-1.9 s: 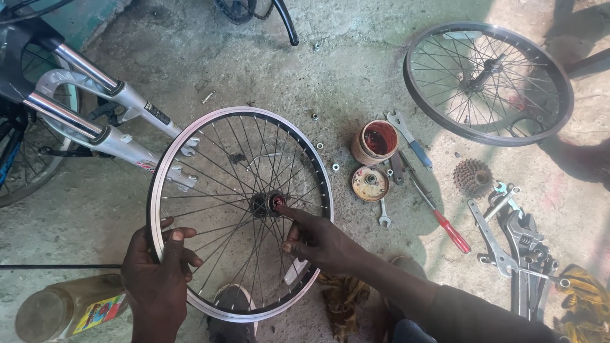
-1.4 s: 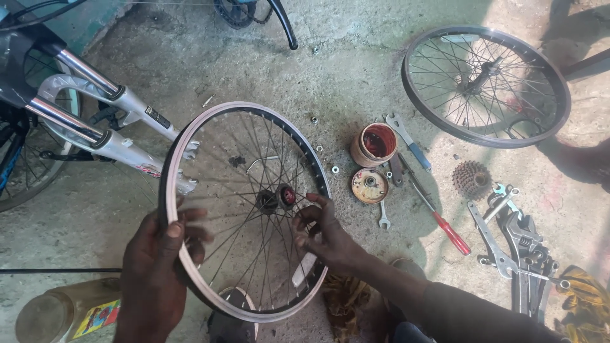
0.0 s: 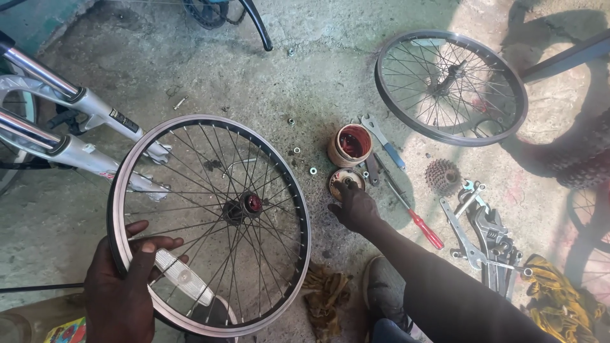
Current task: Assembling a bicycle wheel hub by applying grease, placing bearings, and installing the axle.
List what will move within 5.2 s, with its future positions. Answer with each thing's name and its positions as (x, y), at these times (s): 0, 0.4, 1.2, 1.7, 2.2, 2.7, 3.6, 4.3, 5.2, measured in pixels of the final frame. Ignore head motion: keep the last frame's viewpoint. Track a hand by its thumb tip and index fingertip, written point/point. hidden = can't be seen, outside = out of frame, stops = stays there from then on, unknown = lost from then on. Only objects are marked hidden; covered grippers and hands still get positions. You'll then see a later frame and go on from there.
left hand: (148, 249)/(141, 227) (149, 253)/(142, 232) (157, 255)/(153, 236) (155, 254)/(150, 232) (155, 259)/(149, 236) (155, 264)/(148, 240) stops
right hand: (333, 208)/(337, 183) (338, 197)/(339, 185) (337, 204)/(338, 186) (345, 197)/(345, 190) (289, 219)/(292, 211) (273, 225)/(269, 216) (264, 215)/(257, 222) (259, 256)/(257, 204) (262, 251)/(263, 215)

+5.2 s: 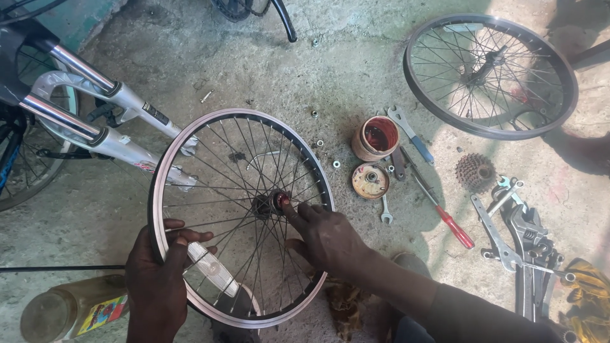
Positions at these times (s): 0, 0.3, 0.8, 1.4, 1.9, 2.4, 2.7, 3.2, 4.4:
black and silver spoked bicycle wheel with white reflector: (241, 218) (242, 218) (243, 217) (244, 217) (260, 184) (251, 210) stops
left hand: (183, 246)/(178, 223) (186, 243)/(181, 223) (185, 244)/(181, 224) (187, 244)/(180, 222) (272, 281)/(235, 211) (202, 244)/(218, 224) (184, 227)/(186, 211) (191, 233)/(193, 218) (192, 233)/(194, 219)
right hand: (286, 239)/(288, 204) (290, 232)/(294, 214) (284, 240)/(281, 207) (281, 247)/(282, 199) (369, 197)/(375, 176) (365, 202)/(369, 173) (362, 192)/(368, 182) (299, 229)/(292, 201) (285, 244)/(291, 196)

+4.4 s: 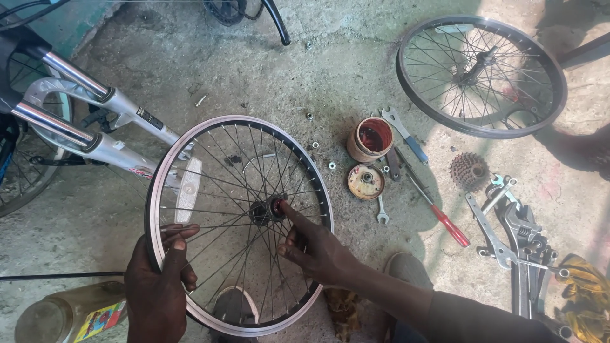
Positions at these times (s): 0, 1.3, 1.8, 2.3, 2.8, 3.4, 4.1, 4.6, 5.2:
right hand: (278, 253)/(283, 203) (351, 205)/(360, 180) (345, 204)/(353, 178) (358, 195)/(358, 183) (318, 217)/(310, 195) (286, 228)/(285, 213) (292, 235)/(281, 211) (290, 228)/(281, 206) (285, 230)/(280, 203)

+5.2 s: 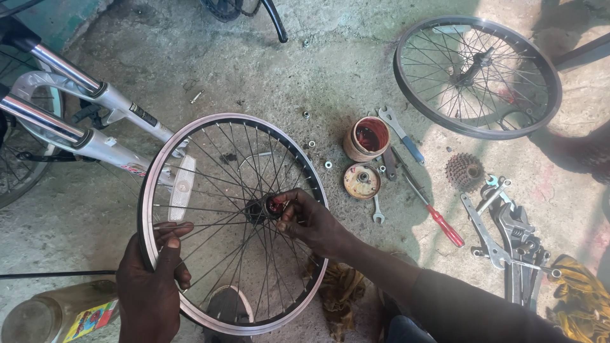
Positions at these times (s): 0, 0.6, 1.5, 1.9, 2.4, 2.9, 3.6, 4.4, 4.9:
right hand: (280, 229)/(275, 202) (283, 232)/(281, 208) (284, 243)/(278, 213) (279, 238)/(270, 205) (294, 230)/(292, 211) (368, 172)/(376, 137) (367, 166)/(373, 126) (368, 154)/(379, 136) (373, 149)/(385, 132)

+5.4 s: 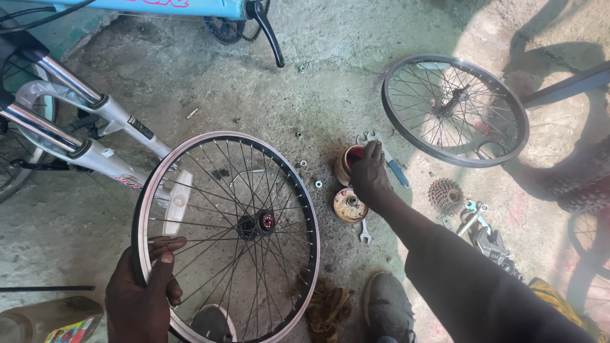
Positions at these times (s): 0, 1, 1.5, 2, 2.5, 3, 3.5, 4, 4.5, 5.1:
black and silver spoked bicycle wheel with white reflector: (226, 238) (221, 243) (223, 243) (229, 242) (228, 239) (228, 239) (228, 239) (228, 239) (230, 238) (203, 236)
left hand: (166, 264)/(170, 250) (145, 250)/(135, 251) (166, 263)/(128, 241) (249, 270)/(240, 250) (107, 277)/(96, 276) (89, 314)/(86, 308) (113, 308)/(110, 307) (135, 314)/(133, 304) (165, 297)/(168, 283) (152, 286)/(135, 261)
right hand: (358, 174)/(365, 172) (333, 198)/(346, 181) (291, 239)/(285, 216) (263, 280)/(251, 262) (291, 253)/(286, 242) (340, 234)/(344, 206) (331, 231)/(337, 202) (336, 219)/(341, 212) (316, 218)/(311, 215) (320, 214)/(314, 208)

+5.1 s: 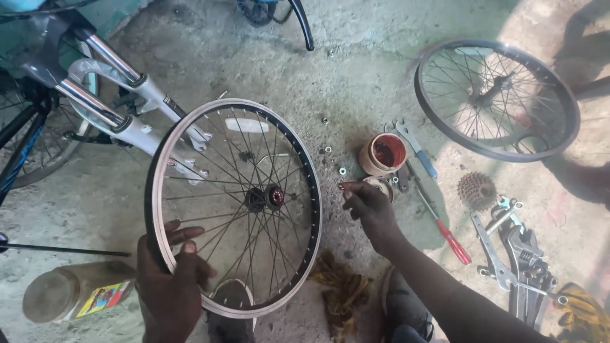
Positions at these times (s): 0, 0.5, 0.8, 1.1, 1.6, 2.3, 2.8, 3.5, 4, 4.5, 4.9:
black and silver spoked bicycle wheel with white reflector: (234, 208) (252, 225) (251, 225) (251, 225) (252, 223) (242, 191) (304, 219) (286, 212) (295, 219) (297, 220) (249, 156)
left hand: (188, 251)/(173, 227) (191, 242)/(189, 218) (189, 240)/(187, 218) (191, 240)/(189, 219) (191, 243)/(188, 219) (194, 253)/(187, 223) (273, 295)/(276, 290) (253, 296)/(262, 289) (263, 294)/(267, 289) (262, 294)/(265, 290) (208, 247)/(196, 220)
right hand: (347, 196)/(342, 190) (307, 232)/(298, 209) (306, 242)/(293, 213) (304, 241)/(290, 217) (306, 246)/(292, 217) (345, 198)/(339, 183) (416, 144)/(387, 167) (375, 192)/(371, 170) (374, 199)/(371, 184) (376, 196)/(376, 176) (361, 194)/(361, 175)

